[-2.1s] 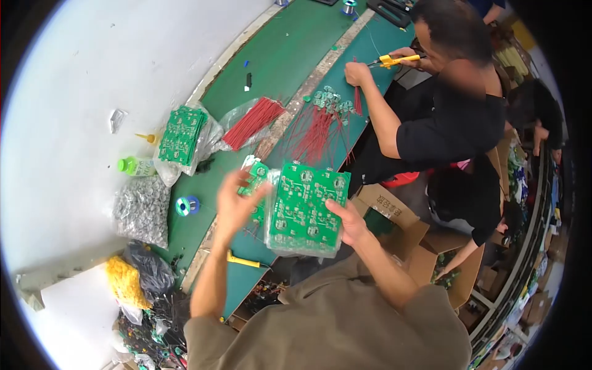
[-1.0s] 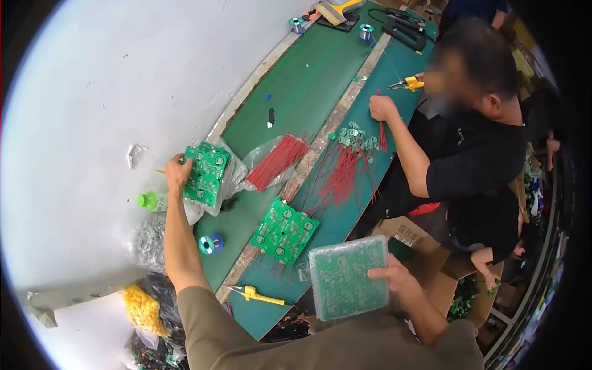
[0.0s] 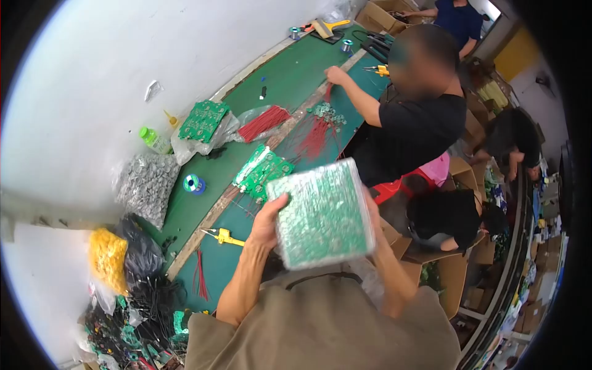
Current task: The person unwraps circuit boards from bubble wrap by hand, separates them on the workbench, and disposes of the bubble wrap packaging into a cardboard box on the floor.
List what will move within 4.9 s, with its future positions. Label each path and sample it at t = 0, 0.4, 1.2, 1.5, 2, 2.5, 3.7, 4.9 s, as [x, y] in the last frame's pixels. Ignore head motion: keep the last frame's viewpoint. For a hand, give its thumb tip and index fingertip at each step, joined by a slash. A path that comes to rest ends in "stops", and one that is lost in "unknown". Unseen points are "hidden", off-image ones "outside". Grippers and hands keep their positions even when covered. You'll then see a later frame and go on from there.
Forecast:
green circuit board panel: [320, 215] [278, 168] [302, 262] [312, 243] [309, 238] [244, 221] [205, 120] [205, 120]
clear bubble wrap: [321, 215] [305, 206] [305, 259] [316, 235] [324, 230] [345, 237] [326, 242] [339, 221]
left hand: [283, 195]/[299, 190] [249, 181]/[257, 169] [288, 254]/[285, 235] [302, 236]/[286, 215] [307, 237]/[282, 218] [224, 219]/[207, 194] [292, 228]/[304, 229] [199, 183]/[181, 153]
right hand: [353, 206]/[348, 183] [381, 242]/[370, 239] [344, 226]/[341, 232] [343, 231]/[324, 229] [339, 238]/[325, 227] [373, 225]/[354, 218] [352, 231]/[347, 220] [367, 211]/[360, 205]

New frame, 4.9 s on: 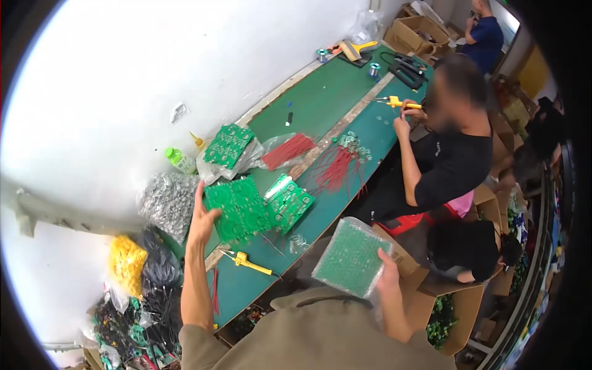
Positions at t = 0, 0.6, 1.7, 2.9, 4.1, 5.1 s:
green circuit board panel: [239, 208] [224, 146] [226, 145] [212, 117] [227, 148] [227, 148]
green circuit board panel: hidden hidden hidden hidden [352, 264] [351, 285]
clear bubble wrap: [352, 258] [356, 244] [351, 244] [350, 242] [353, 262] [352, 285]
left hand: [219, 212]/[203, 182] [210, 137]/[210, 122] [216, 134]/[204, 132] [200, 130]/[205, 121] [343, 260]/[339, 249] [340, 277]/[328, 250]
right hand: [380, 251]/[374, 244] [379, 235]/[375, 231] [373, 233]/[368, 230] [372, 232]/[367, 228] [395, 251]/[376, 242] [394, 280]/[370, 270]

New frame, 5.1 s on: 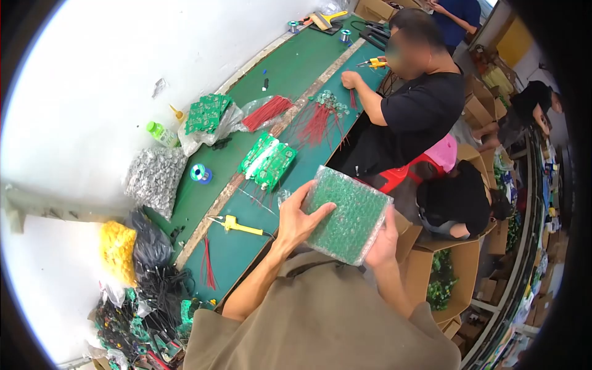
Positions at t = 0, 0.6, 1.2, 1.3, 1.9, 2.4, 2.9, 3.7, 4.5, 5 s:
green circuit board panel: [345, 216] [356, 194] hidden hidden hidden hidden hidden [320, 215] [262, 95] [192, 99]
green circuit board panel: hidden hidden hidden hidden [330, 217] [366, 174] [341, 197] [322, 259] [299, 206] [291, 209]
clear bubble wrap: [346, 216] [353, 199] [326, 228] [323, 232] [324, 217] [357, 188] [341, 193] [306, 230] [280, 210] [272, 219]
left hand: [333, 208]/[315, 182] [324, 211]/[323, 204] [302, 212]/[306, 199] [299, 213]/[307, 196] [287, 208]/[291, 198] [311, 222]/[301, 188] [319, 208]/[315, 195] [302, 216]/[301, 201] [282, 232]/[279, 226] [281, 236]/[277, 232]
right hand: [389, 206]/[362, 198] [400, 192]/[377, 179] [352, 223]/[324, 221] [337, 228]/[320, 218] [350, 216]/[350, 199] [383, 184]/[387, 167] [376, 181]/[350, 178] [341, 211]/[338, 187] [280, 81]/[277, 79] [198, 80]/[195, 81]

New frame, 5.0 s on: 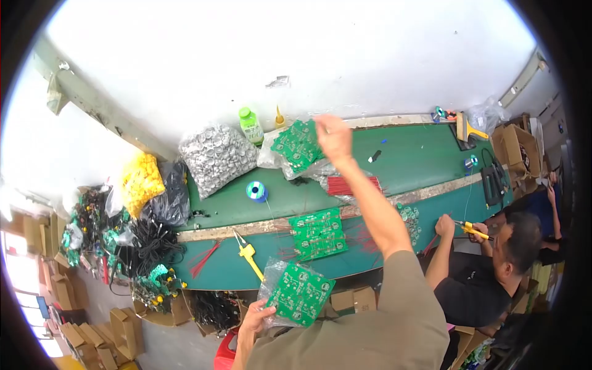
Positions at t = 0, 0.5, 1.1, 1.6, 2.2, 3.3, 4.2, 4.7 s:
green circuit board panel: [301, 293] [302, 295] [319, 257] [304, 136] [310, 120] [316, 151] hidden hidden
clear bubble wrap: [280, 290] [278, 293] [288, 273] [292, 301] [304, 311] [319, 315] outside outside
left hand: [274, 309]/[275, 302] [273, 307]/[274, 300] [278, 283]/[279, 280] [279, 307]/[281, 305] [290, 308]/[291, 306] [301, 318]/[304, 314] outside outside
right hand: [320, 122]/[317, 120] [287, 166]/[288, 162] [351, 249]/[349, 241] [313, 149]/[305, 142] [320, 134]/[316, 126] [343, 184]/[339, 182] outside outside

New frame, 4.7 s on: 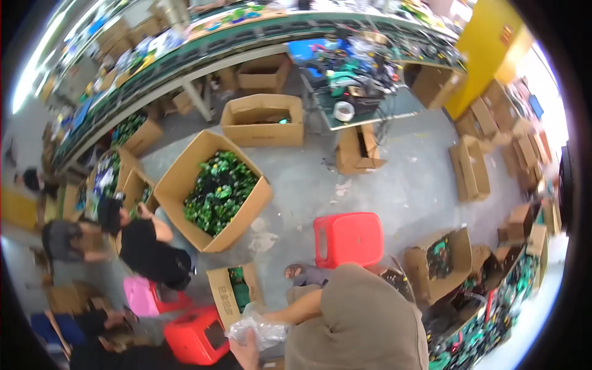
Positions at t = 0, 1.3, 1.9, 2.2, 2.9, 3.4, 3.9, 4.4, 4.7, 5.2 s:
clear bubble wrap: [256, 328] [349, 224] [429, 136] [440, 168] [429, 180] [478, 194] [495, 181] [501, 173] [483, 183] [483, 183]
left hand: [244, 333]/[235, 328] [293, 241]/[286, 234] [391, 103]/[394, 110] [437, 134]/[435, 146] [414, 179]/[413, 182] [478, 174]/[474, 181] [500, 171]/[499, 172] [497, 166]/[502, 163] [470, 174]/[473, 171] [467, 177]/[465, 176]
right hand: [225, 320]/[225, 325] [387, 157]/[376, 150] [448, 143]/[447, 138] [382, 178]/[381, 174] [428, 185]/[434, 185] [473, 197]/[473, 199] [488, 176]/[491, 179] [483, 187]/[480, 188] [450, 215]/[446, 215] [445, 174]/[443, 170]

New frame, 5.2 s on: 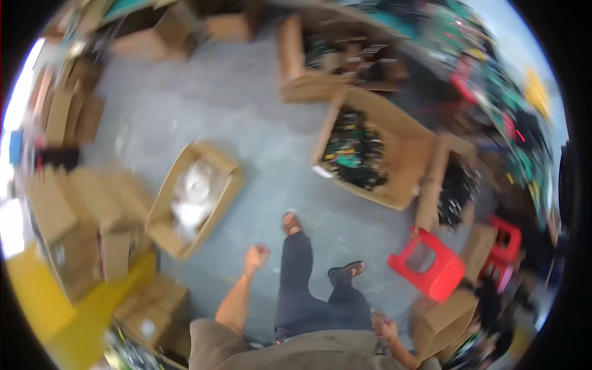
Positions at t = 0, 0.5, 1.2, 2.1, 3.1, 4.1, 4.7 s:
left hand: [268, 251]/[266, 250] [405, 324]/[397, 313] [476, 285]/[470, 286] [520, 272]/[519, 275] [494, 227]/[498, 213] [503, 211]/[501, 201] [499, 194]/[497, 188]
right hand: [380, 321]/[375, 324] [392, 346]/[389, 342] [474, 331]/[471, 330] [500, 294]/[498, 293] [466, 268]/[462, 268] [500, 221]/[497, 223] [500, 217]/[498, 220]

